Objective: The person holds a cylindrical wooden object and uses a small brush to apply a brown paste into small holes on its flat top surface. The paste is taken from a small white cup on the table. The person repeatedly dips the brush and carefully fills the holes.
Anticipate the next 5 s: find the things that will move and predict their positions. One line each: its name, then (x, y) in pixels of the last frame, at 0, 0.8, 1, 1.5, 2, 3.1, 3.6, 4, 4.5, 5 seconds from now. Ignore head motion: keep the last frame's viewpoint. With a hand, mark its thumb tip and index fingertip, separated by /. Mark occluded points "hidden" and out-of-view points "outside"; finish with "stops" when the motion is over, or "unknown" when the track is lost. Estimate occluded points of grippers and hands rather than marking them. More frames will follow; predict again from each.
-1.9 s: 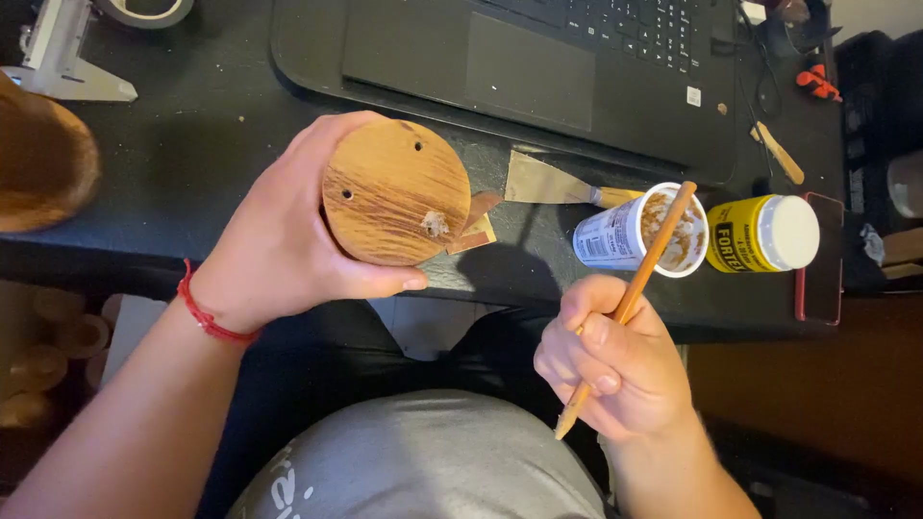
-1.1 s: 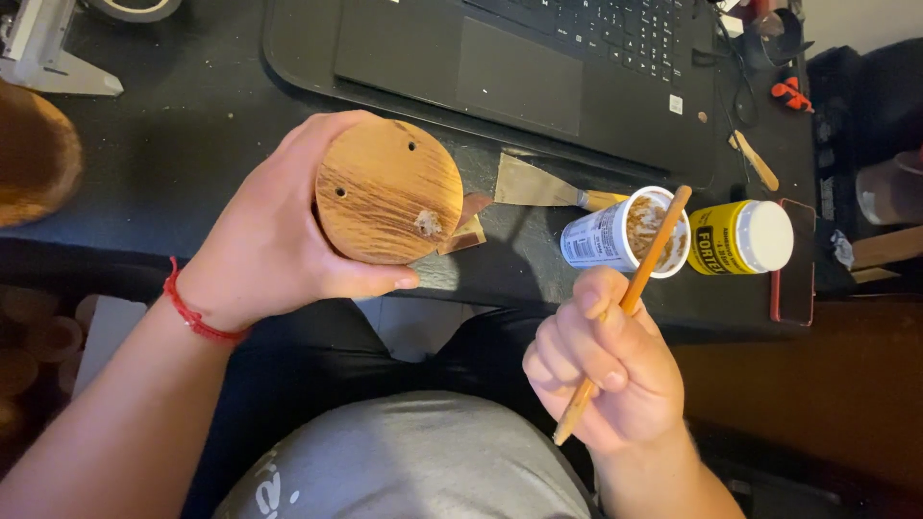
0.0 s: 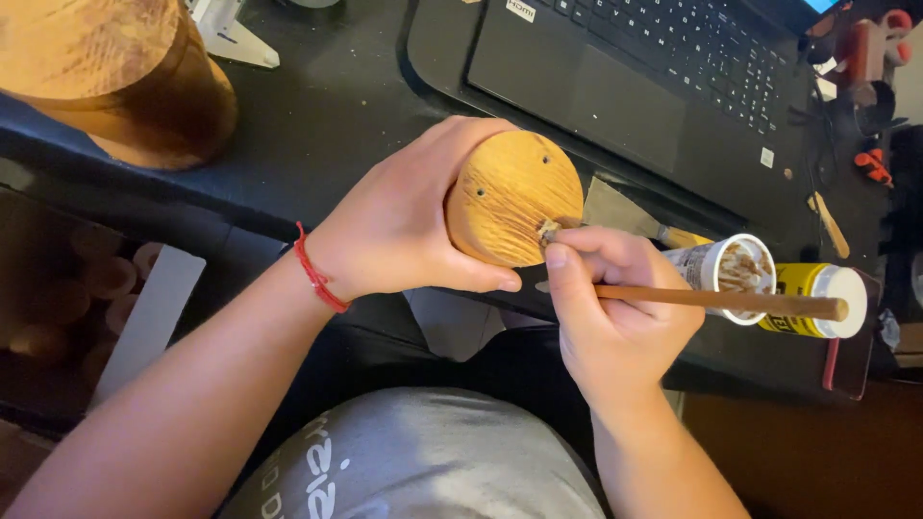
long wooden-handled brush: (692, 298) (699, 371) (701, 366) (696, 272) (730, 261) (721, 259) (714, 249) (711, 272) (725, 292) (717, 270)
right hand: (560, 243)/(566, 236) (671, 334)/(646, 284) (666, 324)/(641, 280) (657, 232)/(628, 205) (738, 246)/(692, 221) (726, 245)/(680, 226) (740, 238)/(682, 223) (702, 258)/(670, 240) (705, 281)/(667, 255) (704, 251)/(668, 238)

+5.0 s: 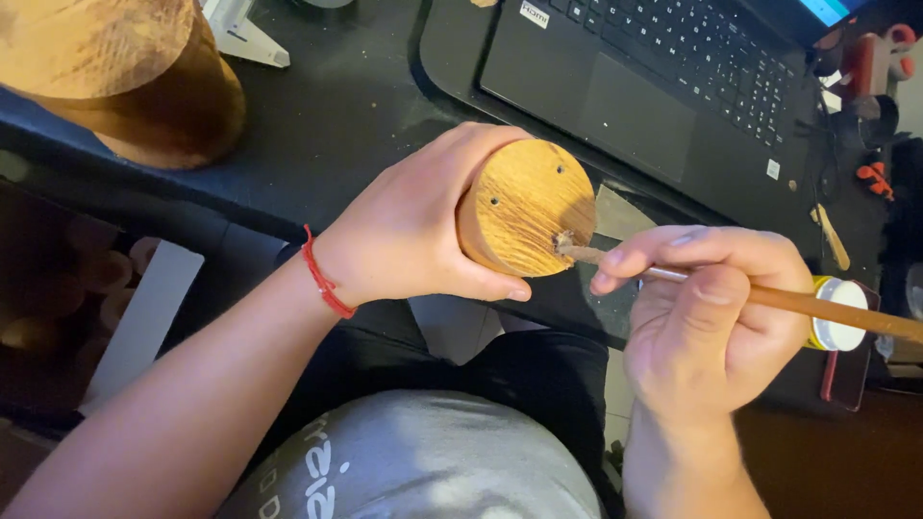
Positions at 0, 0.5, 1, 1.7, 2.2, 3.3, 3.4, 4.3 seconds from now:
long wooden-handled brush: (736, 290) (731, 242) (741, 224) (786, 236) (759, 247) (783, 273) (769, 276) (756, 261)
right hand: (724, 270)/(684, 255) (652, 219)/(601, 236) (627, 206)/(586, 246) (712, 217)/(713, 232) (675, 235)/(683, 233) (721, 252)/(724, 250) (676, 249)/(699, 253) (662, 241)/(680, 245)

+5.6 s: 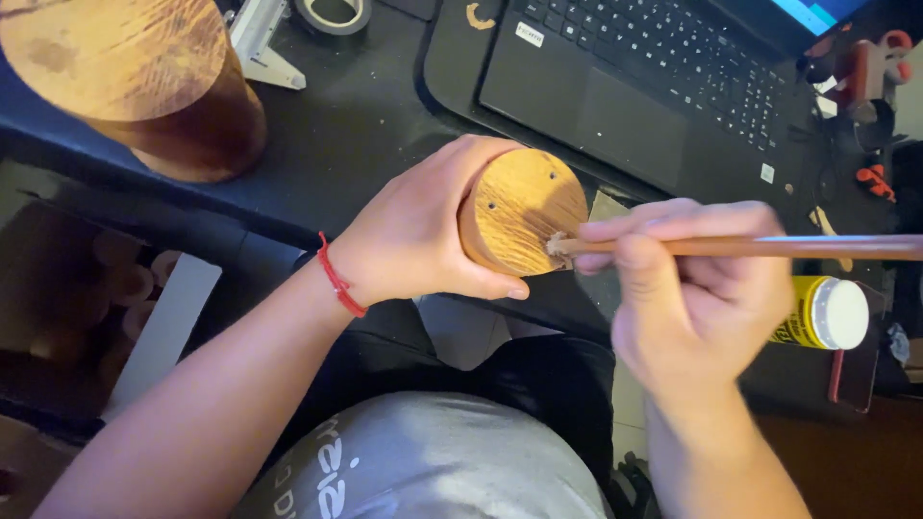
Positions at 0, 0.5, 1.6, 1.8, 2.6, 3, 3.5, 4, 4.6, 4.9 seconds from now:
long wooden-handled brush: (728, 247) (730, 257) (730, 273) (719, 303) (727, 249) (727, 260) (752, 212) (737, 207) (696, 239) (711, 274)
right hand: (633, 230)/(658, 234) (653, 243)/(675, 238) (639, 253)/(657, 251) (597, 272)/(621, 262) (634, 243)/(650, 235) (607, 250)/(623, 240) (664, 220)/(676, 214) (625, 225)/(634, 214) (627, 236)/(645, 230) (589, 251)/(617, 242)

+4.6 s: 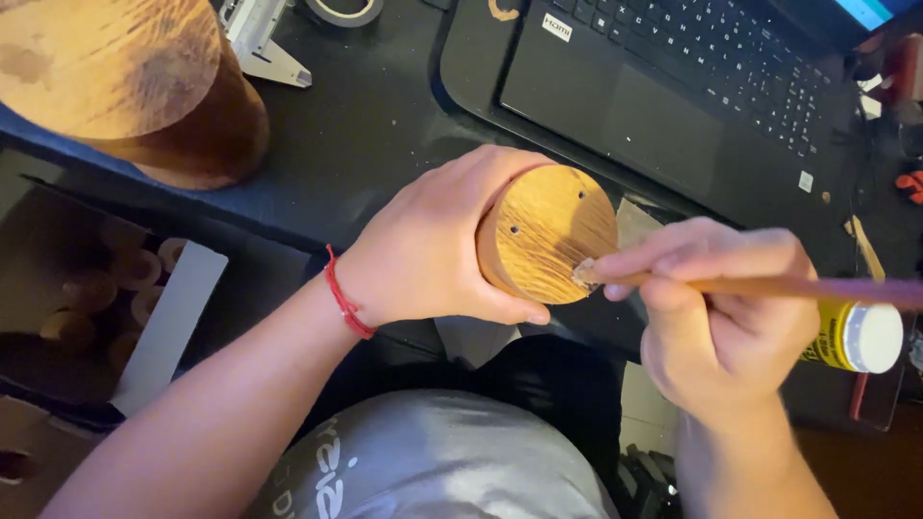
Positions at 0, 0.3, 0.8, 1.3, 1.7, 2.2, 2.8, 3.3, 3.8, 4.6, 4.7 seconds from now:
long wooden-handled brush: (743, 285) (757, 325) (807, 304) (779, 305) (782, 304) (814, 284) (789, 304) (776, 288) (795, 309) (773, 269) (788, 279)
right hand: (663, 276)/(682, 268) (618, 287)/(650, 279) (682, 277)/(705, 283) (672, 281)/(698, 276) (597, 280)/(620, 274) (718, 265)/(739, 272) (676, 279)/(696, 276) (648, 265)/(674, 272) (716, 301)/(737, 281) (674, 256)/(689, 258) (669, 253)/(684, 260)

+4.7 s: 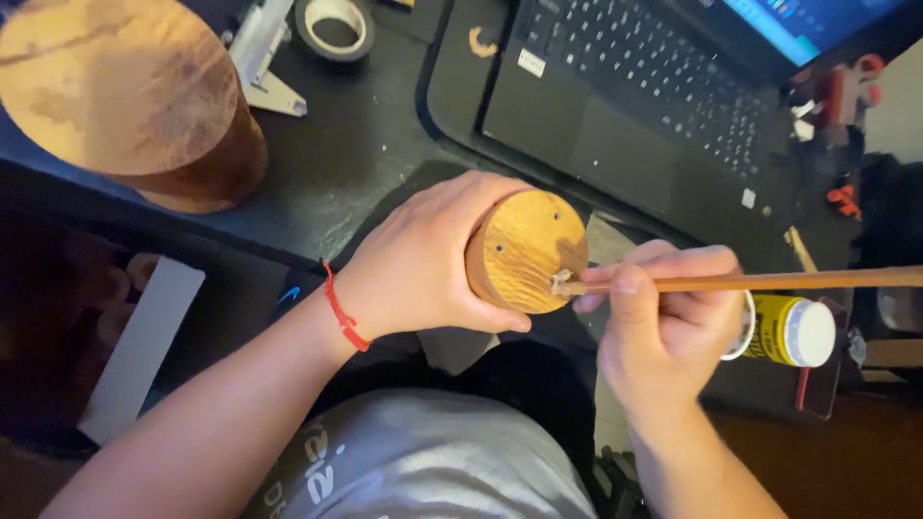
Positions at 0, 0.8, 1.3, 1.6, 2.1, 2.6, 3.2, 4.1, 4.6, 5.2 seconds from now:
long wooden-handled brush: (728, 283) (750, 336) (606, 420) (607, 417) (662, 403) (667, 384) (691, 347) (714, 383) (708, 352) (702, 347)
right hand: (634, 262)/(646, 268) (609, 299)/(613, 294) (552, 345)/(553, 335) (565, 357)/(547, 355) (583, 335)/(583, 338) (588, 318)/(595, 315) (615, 308)/(623, 295) (609, 325)/(622, 322) (605, 311)/(621, 303) (606, 315)/(618, 306)

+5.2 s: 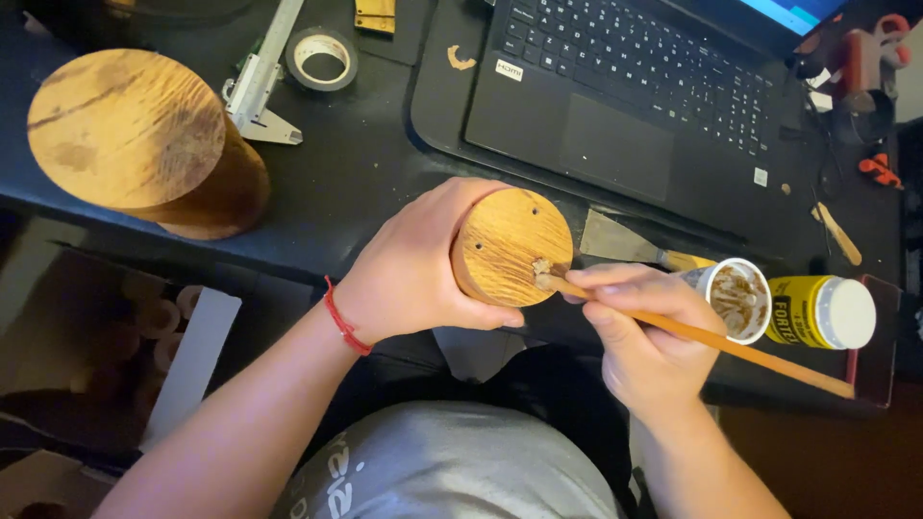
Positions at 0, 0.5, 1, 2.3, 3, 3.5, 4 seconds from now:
long wooden-handled brush: (688, 332) (698, 304) (669, 278) (636, 370) (694, 323) (717, 302) (709, 283)
right hand: (591, 308)/(602, 297) (596, 294)/(604, 289) (600, 282)/(601, 273) (577, 311)/(592, 323) (600, 308)/(619, 291) (624, 297)/(624, 293) (595, 286)/(605, 275)

